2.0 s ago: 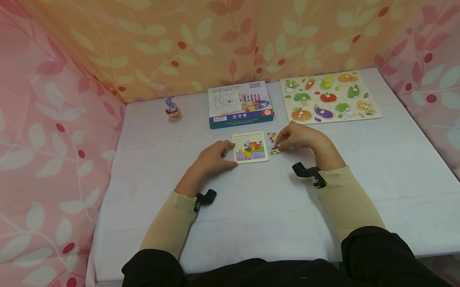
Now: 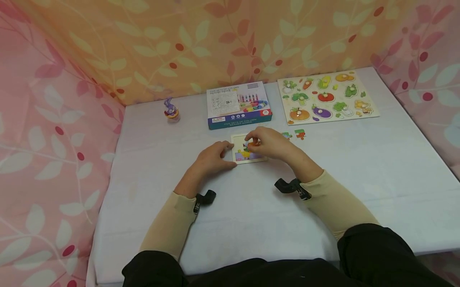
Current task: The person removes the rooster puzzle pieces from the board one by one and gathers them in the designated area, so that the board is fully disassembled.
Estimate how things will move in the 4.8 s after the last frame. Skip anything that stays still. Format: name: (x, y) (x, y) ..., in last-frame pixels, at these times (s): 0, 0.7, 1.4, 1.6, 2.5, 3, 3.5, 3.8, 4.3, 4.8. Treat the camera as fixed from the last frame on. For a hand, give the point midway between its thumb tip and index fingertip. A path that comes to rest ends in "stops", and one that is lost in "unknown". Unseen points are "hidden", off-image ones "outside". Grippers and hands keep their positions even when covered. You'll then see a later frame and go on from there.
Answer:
green and orange center jigsaw piece: (247, 147) (248, 145) (249, 144) (248, 144) (261, 138) (283, 135) (298, 134) (293, 143) (287, 147) (288, 147)
right hand: (246, 145) (246, 146) (247, 146) (245, 144) (259, 133) (281, 126) (296, 130) (293, 137) (287, 144) (288, 138)

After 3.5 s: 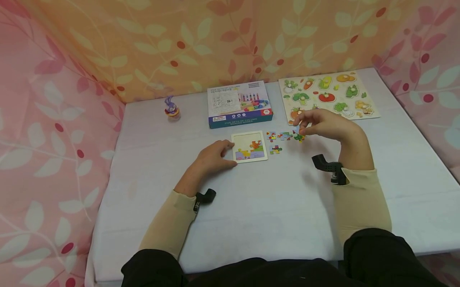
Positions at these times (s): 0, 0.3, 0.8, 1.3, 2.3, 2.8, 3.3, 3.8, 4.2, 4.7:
green and orange center jigsaw piece: (299, 134) (294, 143) (288, 147) stops
right hand: (297, 130) (293, 137) (287, 144) (289, 138) (259, 142) (258, 146) (258, 145) (255, 144) (255, 145) (259, 138)

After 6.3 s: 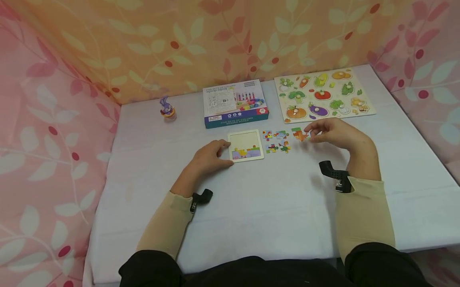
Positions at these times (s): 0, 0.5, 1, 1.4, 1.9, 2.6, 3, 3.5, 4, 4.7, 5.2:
orange rooster-tail jigsaw piece: (301, 136) (299, 144) stops
right hand: (307, 136) (303, 142) (305, 136) (300, 121) (285, 117) (246, 135) (235, 150) (235, 153) (236, 152) (233, 153) (232, 152)

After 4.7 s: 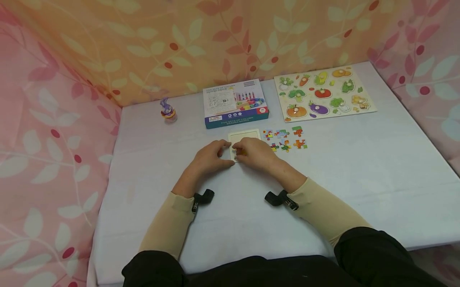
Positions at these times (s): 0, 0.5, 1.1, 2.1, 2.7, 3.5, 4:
purple corner jigsaw piece: (236, 154) (237, 152) (256, 146) (273, 162) stops
right hand: (234, 153) (233, 152) (255, 147) (276, 164) (278, 163) (270, 133) (245, 141)

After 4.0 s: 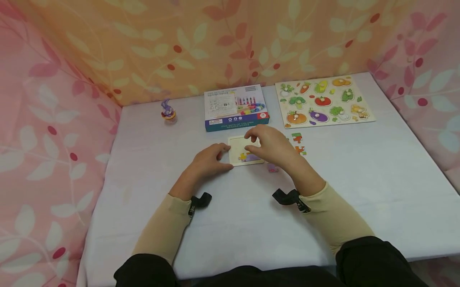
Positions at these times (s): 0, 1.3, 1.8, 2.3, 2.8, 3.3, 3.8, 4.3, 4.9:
yellow and purple jigsaw piece: (246, 158) (244, 157) (246, 156) (249, 151) (267, 137) (276, 140) (291, 151) (288, 165) (288, 166)
right hand: (245, 145) (243, 159) (244, 158) (246, 153) (264, 138) (276, 142) (290, 154) (289, 166) (290, 166)

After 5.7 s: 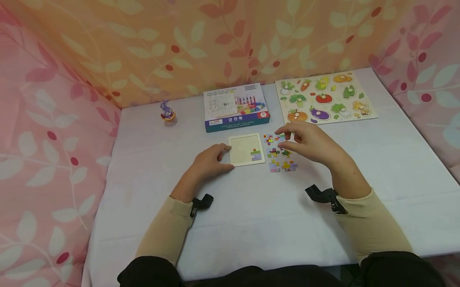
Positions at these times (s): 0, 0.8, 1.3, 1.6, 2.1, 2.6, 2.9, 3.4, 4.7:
green and purple corner jigsaw piece: (256, 155) (256, 155) (256, 155) (256, 155) (256, 155) (256, 153) (257, 151) (266, 143) (309, 148)
right hand: (278, 142) (253, 156) (254, 156) (253, 157) (254, 156) (254, 155) (255, 153) (268, 144) (313, 149)

